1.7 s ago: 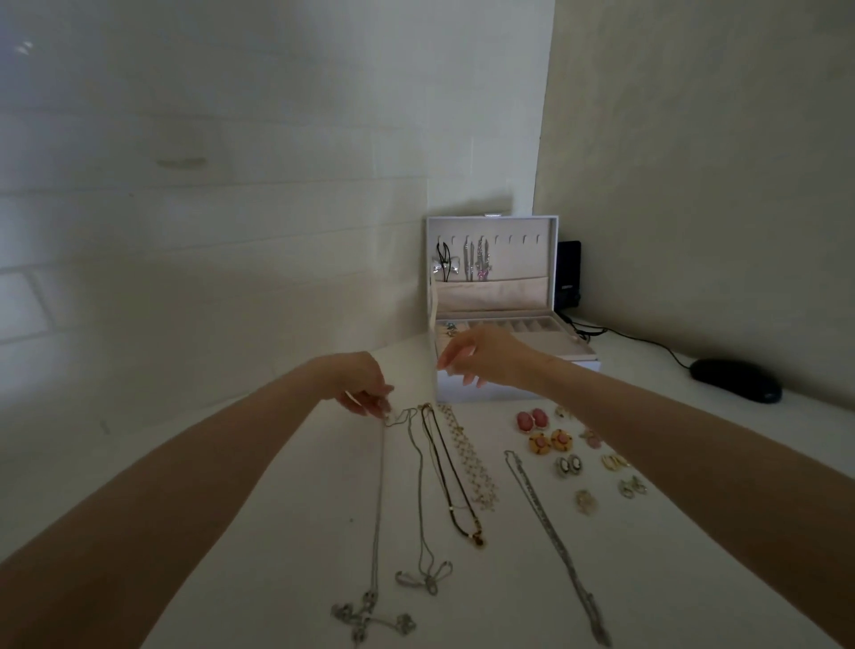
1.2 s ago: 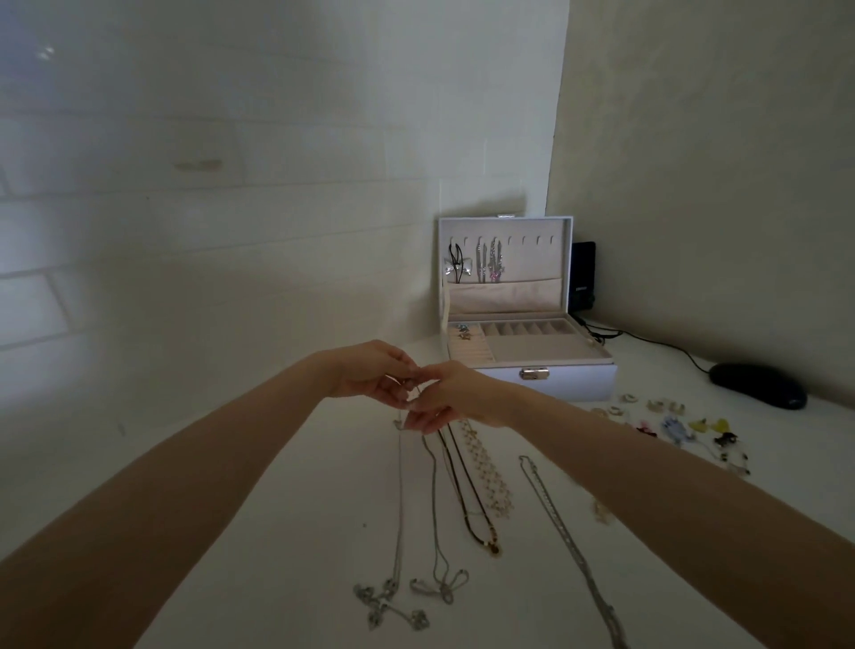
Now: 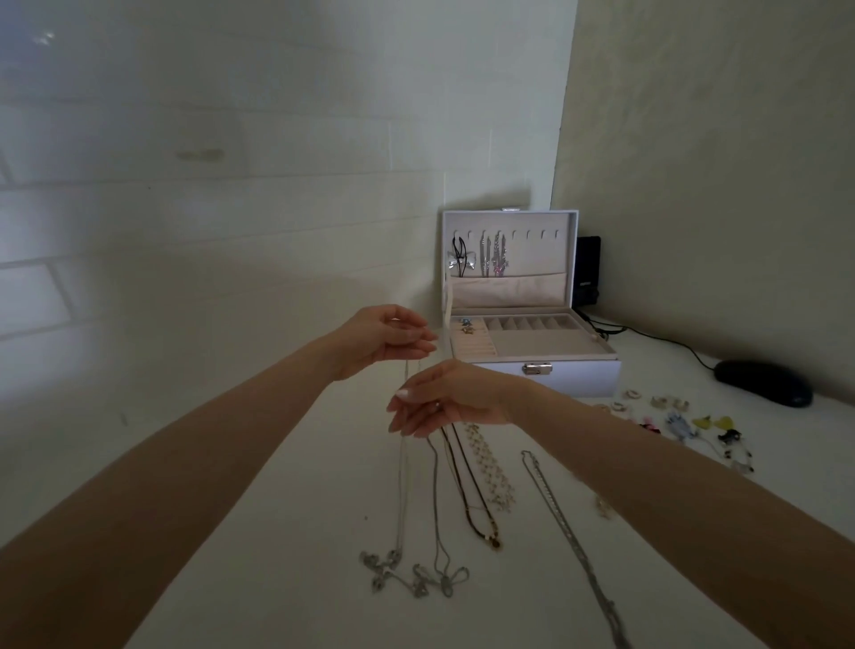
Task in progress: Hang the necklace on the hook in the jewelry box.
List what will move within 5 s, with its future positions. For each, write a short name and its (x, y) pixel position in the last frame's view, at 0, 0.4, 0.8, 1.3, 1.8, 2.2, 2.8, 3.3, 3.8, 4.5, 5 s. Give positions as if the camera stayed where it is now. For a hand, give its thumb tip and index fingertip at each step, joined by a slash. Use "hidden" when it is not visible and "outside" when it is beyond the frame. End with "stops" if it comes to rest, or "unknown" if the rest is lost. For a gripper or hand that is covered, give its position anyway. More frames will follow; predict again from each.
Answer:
silver necklace with cross pendant: (402, 502) (396, 449) (420, 407) (447, 381) (445, 353) (446, 350) (450, 327) (448, 324) (444, 304) (444, 317) (451, 334)
left hand: (417, 338)/(424, 329) (400, 417)/(415, 426) (415, 421)/(433, 433) (423, 382)/(437, 376) (431, 350)/(445, 353) (435, 347)/(447, 351) (443, 321)/(437, 324) (443, 316)/(443, 322) (442, 299)/(432, 305) (443, 300)/(440, 318) (439, 322)/(441, 327)
right hand: (398, 398)/(388, 410) (407, 348)/(393, 355) (452, 304)/(439, 308) (487, 292)/(473, 296) (460, 346)/(454, 340) (466, 342)/(464, 341) (466, 329)/(468, 332) (464, 314)/(463, 319) (462, 315)/(457, 314) (450, 315)/(456, 321) (464, 331)/(474, 337)

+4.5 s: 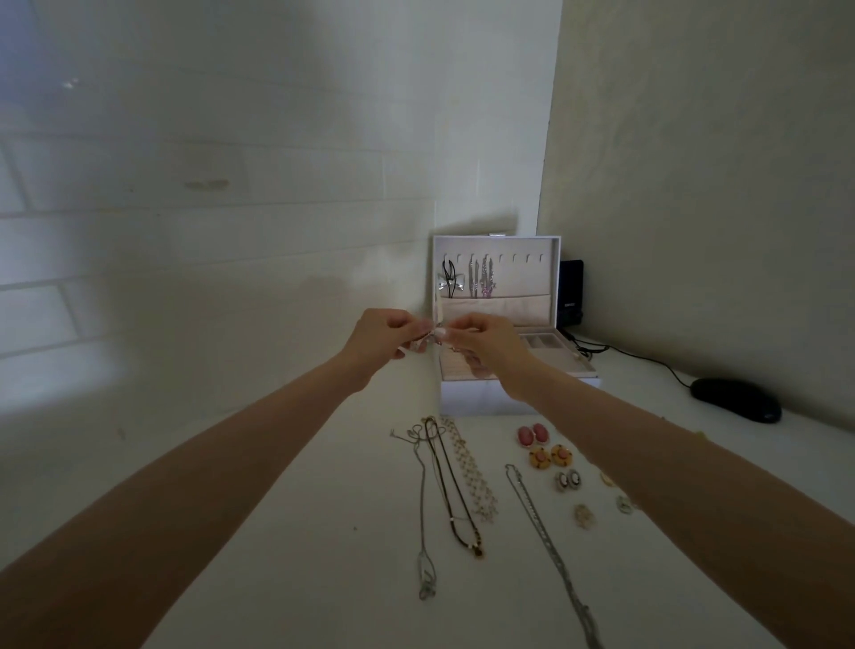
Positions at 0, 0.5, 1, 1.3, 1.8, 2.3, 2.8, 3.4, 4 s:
silver necklace with cross pendant: (430, 336) (437, 352) (435, 366) (433, 357) (436, 353) (444, 346) (428, 342) (434, 339) (466, 356)
left hand: (430, 320)/(428, 337) (427, 341)/(429, 346) (440, 343)/(439, 349) (437, 333)/(438, 342) (432, 332)/(436, 343) (433, 348)/(434, 350) (409, 315)/(413, 312) (449, 304)/(450, 321) (439, 367)/(458, 355)
right hand: (437, 334)/(443, 339) (451, 349)/(460, 355) (441, 360)/(456, 366) (437, 351)/(449, 360) (433, 365)/(437, 376) (467, 327)/(467, 337) (475, 330)/(475, 337) (455, 327)/(438, 342) (486, 292)/(467, 311)

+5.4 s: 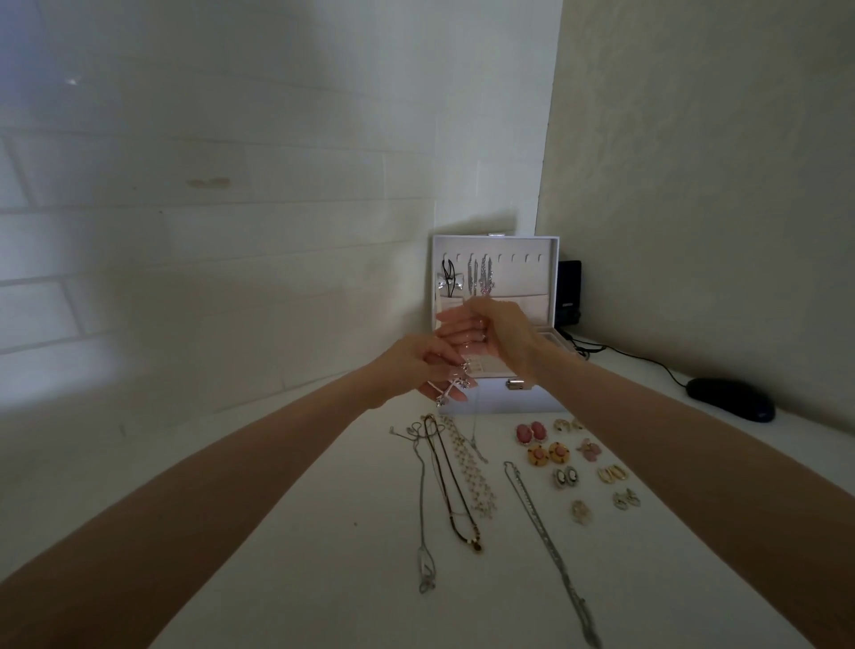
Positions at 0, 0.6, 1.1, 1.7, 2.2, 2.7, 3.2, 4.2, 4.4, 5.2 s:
silver necklace with cross pendant: (457, 379) (455, 367) (460, 364) (460, 380) (452, 390) (447, 379) (454, 372) (452, 376) (450, 374) (440, 372)
left hand: (457, 376)/(464, 371) (451, 346)/(454, 348) (458, 351)/(471, 334) (467, 372)/(481, 347) (465, 368)/(473, 358) (465, 352)/(464, 360) (449, 363)/(466, 362) (459, 358)/(462, 363) (460, 351)/(458, 359) (405, 369)/(404, 379)
right hand: (461, 310)/(438, 324) (453, 349)/(458, 347) (467, 368)/(460, 348) (473, 380)/(452, 376) (457, 373)/(443, 377) (450, 373)/(445, 369) (458, 358)/(455, 365) (469, 363)/(468, 370) (467, 373)/(463, 360) (505, 334)/(505, 330)

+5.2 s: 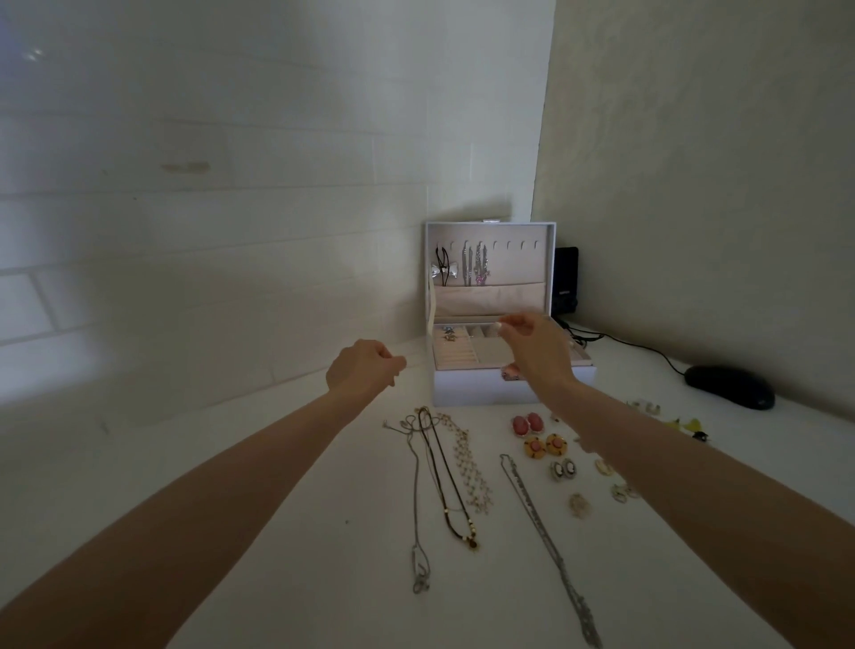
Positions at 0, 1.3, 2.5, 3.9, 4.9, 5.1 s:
silver necklace with cross pendant: (434, 364) (408, 403) (387, 353) (478, 282) (498, 288) (492, 280)
left hand: (398, 361)/(397, 371) (407, 373)/(403, 379) (394, 298)/(404, 290) (484, 256)/(495, 246) (494, 268)/(496, 261) (493, 252)/(496, 248)
right hand: (500, 324)/(501, 320) (444, 291)/(439, 286) (455, 298)/(463, 293) (476, 275)/(474, 272) (507, 272)/(505, 264) (501, 262)/(497, 256)

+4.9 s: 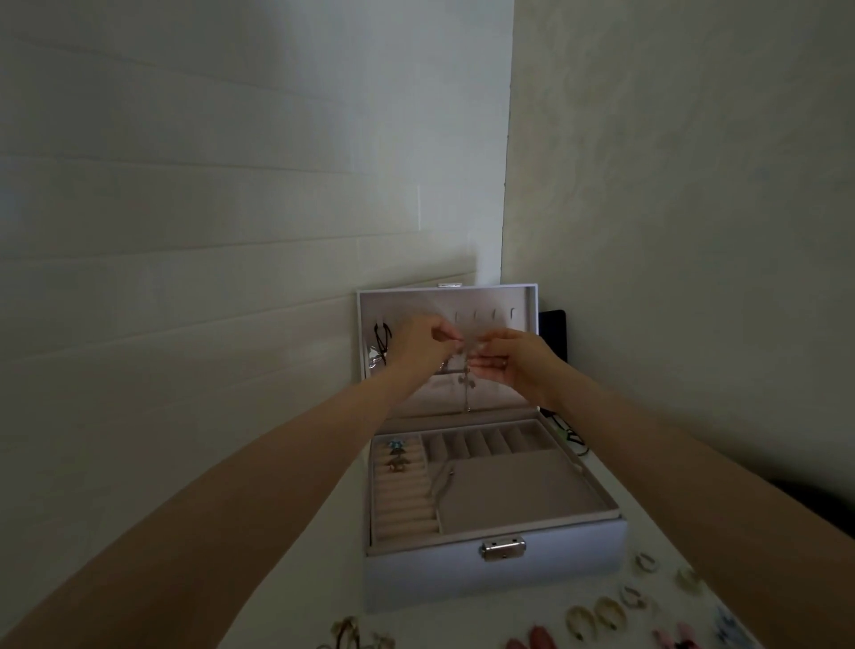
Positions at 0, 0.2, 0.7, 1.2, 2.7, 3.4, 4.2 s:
silver necklace with cross pendant: (466, 379) (457, 367) (458, 364) (464, 362) (462, 355) stops
left hand: (459, 348)/(461, 340) (456, 327)/(460, 322) (453, 322)/(454, 323) (442, 308)/(437, 307) (455, 349)/(453, 351) (475, 385)/(467, 386) (466, 402)/(466, 410)
right hand: (477, 356)/(473, 344) (467, 341)/(462, 332) (466, 333)/(468, 336) (468, 313)/(472, 324) (479, 371)/(483, 370) (474, 389)/(477, 392) (469, 379)/(473, 370)

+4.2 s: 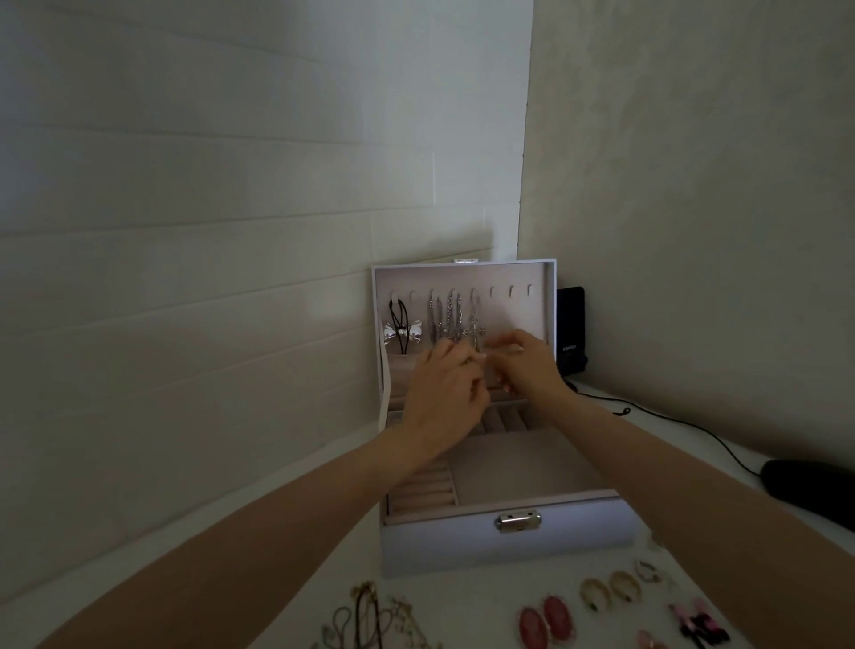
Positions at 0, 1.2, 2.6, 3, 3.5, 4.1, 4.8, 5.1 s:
silver necklace with bow pendant: (335, 629) (335, 629) (335, 629) (335, 629) (335, 629) (335, 629) (335, 629) outside
left hand: (482, 379)/(481, 387) (453, 343)/(466, 356) (476, 384)/(484, 348) (477, 381)/(482, 348) (477, 392)/(492, 364) (457, 402)/(468, 385) (393, 545)/(389, 518) outside/(327, 582)
right hand: (484, 356)/(488, 347) (493, 342)/(495, 347) (555, 315)/(553, 336) (509, 297)/(502, 304) (497, 345)/(500, 346) (510, 366)/(496, 355) (441, 471)/(418, 472) (435, 491)/(411, 493)

